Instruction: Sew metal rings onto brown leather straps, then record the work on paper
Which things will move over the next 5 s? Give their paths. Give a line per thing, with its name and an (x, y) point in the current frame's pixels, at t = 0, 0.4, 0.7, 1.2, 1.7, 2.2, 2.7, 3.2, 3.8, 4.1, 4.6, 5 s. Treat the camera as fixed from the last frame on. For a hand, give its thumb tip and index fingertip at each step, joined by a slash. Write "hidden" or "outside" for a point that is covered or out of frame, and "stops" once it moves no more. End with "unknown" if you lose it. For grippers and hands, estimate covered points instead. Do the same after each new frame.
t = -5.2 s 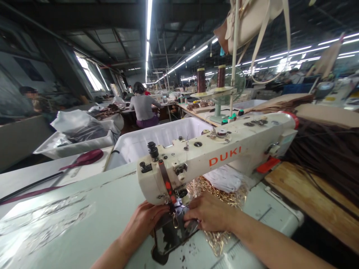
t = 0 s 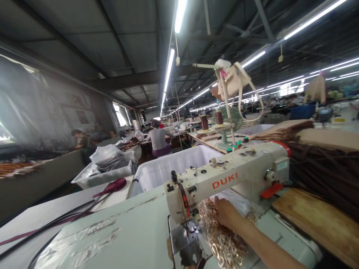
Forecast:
brown leather strap: hidden outside outside outside outside outside outside outside (99, 259) (98, 252) (122, 232) (126, 221)
gold metal ring clasp: hidden (212, 239) (212, 260) outside outside outside outside outside (191, 238) (189, 237) (191, 241) hidden
small thread snips: hidden (228, 226) (227, 263) outside outside outside outside outside hidden hidden hidden hidden
right hand: (220, 215)/(214, 208) (215, 234)/(220, 234) (208, 263)/(213, 266) outside outside outside outside outside (194, 247)/(191, 247) (194, 245)/(190, 248) (195, 242)/(193, 240) (199, 241)/(192, 237)

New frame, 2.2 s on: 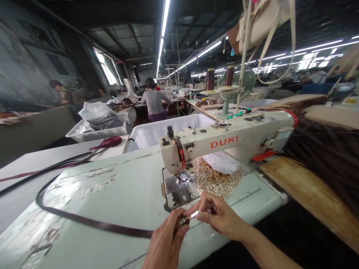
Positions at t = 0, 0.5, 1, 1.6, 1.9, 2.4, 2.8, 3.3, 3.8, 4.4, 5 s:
brown leather strap: (81, 220) (79, 221) (81, 217) (96, 194) (93, 189) (116, 175) (120, 168) (124, 167) (126, 167) (115, 171) (80, 183)
gold metal ring clasp: (191, 217) (193, 219) (189, 212) (182, 184) (180, 183) (182, 187) hidden hidden hidden (179, 188) hidden
small thread snips: (211, 208) (202, 215) (203, 212) hidden hidden hidden hidden hidden hidden (189, 184) hidden
left hand: (184, 222)/(186, 212) (181, 228)/(184, 232) (181, 219)/(184, 216) (176, 186)/(178, 190) (175, 187)/(178, 186) (175, 189)/(181, 184) (173, 186)/(180, 181) (173, 185)/(182, 180) (171, 187)/(182, 176) (175, 179)/(178, 180) (175, 178)/(177, 181)
right hand: (197, 218)/(205, 215) (187, 227)/(190, 222) (189, 216)/(188, 218) (184, 190)/(182, 190) (184, 189)/(181, 191) (185, 187)/(184, 186) (189, 187)/(183, 184) unknown

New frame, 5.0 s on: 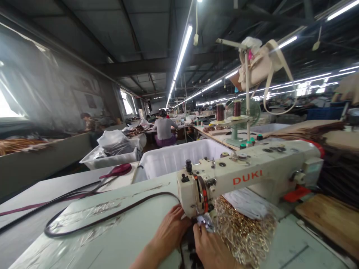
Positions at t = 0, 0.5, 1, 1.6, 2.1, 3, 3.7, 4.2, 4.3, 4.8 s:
brown leather strap: (90, 225) (127, 252) (146, 244) (139, 244) (139, 244) (98, 238) (89, 238) (92, 236) (90, 236) outside
left hand: (192, 222)/(195, 225) (191, 228)/(194, 223) (189, 225)/(187, 221) (190, 223)/(190, 220) (190, 223)/(189, 221) (194, 231)/(191, 232) (193, 230)/(192, 236) (187, 242)/(186, 228) (191, 235)/(190, 229) (167, 215)/(167, 217)
right hand: (203, 235)/(195, 229) (208, 219)/(206, 218) (211, 223)/(210, 223) (211, 221)/(209, 223) (209, 222)/(209, 223) (203, 226)/(205, 218) (205, 226)/(195, 219) (212, 225)/(217, 227) (210, 226)/(214, 229) (215, 226)/(213, 227)

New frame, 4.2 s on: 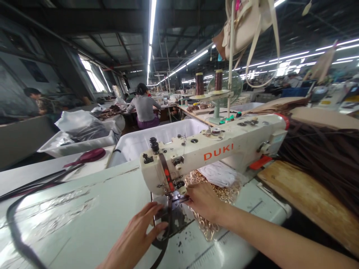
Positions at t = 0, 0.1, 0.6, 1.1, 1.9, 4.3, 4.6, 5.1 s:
brown leather strap: (17, 241) (15, 240) (160, 248) (37, 228) (38, 225) (178, 220) (181, 231) (183, 231)
left hand: (158, 217)/(159, 204) (163, 210)/(164, 205) (138, 197)/(139, 198) (170, 237)/(176, 209) (178, 237)/(179, 207) unknown
right hand: (183, 199)/(190, 199) (182, 200)/(186, 201) (187, 199)/(185, 200) (175, 196)/(176, 189) (186, 204)/(181, 207) (183, 216)/(182, 215) (182, 216)/(181, 216) (183, 220)/(180, 218)

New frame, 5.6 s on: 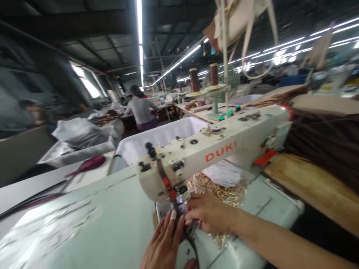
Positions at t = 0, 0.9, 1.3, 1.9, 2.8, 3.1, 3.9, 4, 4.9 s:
brown leather strap: (190, 241) (190, 248) (189, 247) (184, 240) (192, 257) (192, 258) (180, 227) (177, 221) (170, 209)
left hand: (181, 264)/(180, 226) (188, 263)/(181, 221) (187, 265)/(180, 222) unknown

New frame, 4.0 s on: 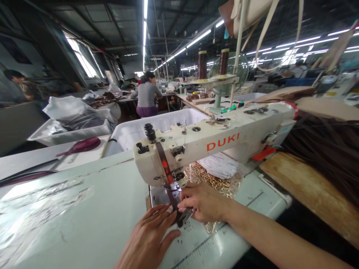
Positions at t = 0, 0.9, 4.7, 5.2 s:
brown leather strap: (174, 205) (168, 193) (174, 208) (174, 208)
small thread snips: (186, 214) (186, 213) (187, 209) (187, 207)
left hand: (176, 231)/(180, 213) (164, 190)/(164, 186) unknown
right hand: (185, 212)/(181, 211) (183, 210)/(183, 210) (183, 210)/(177, 205) (181, 217)/(182, 203)

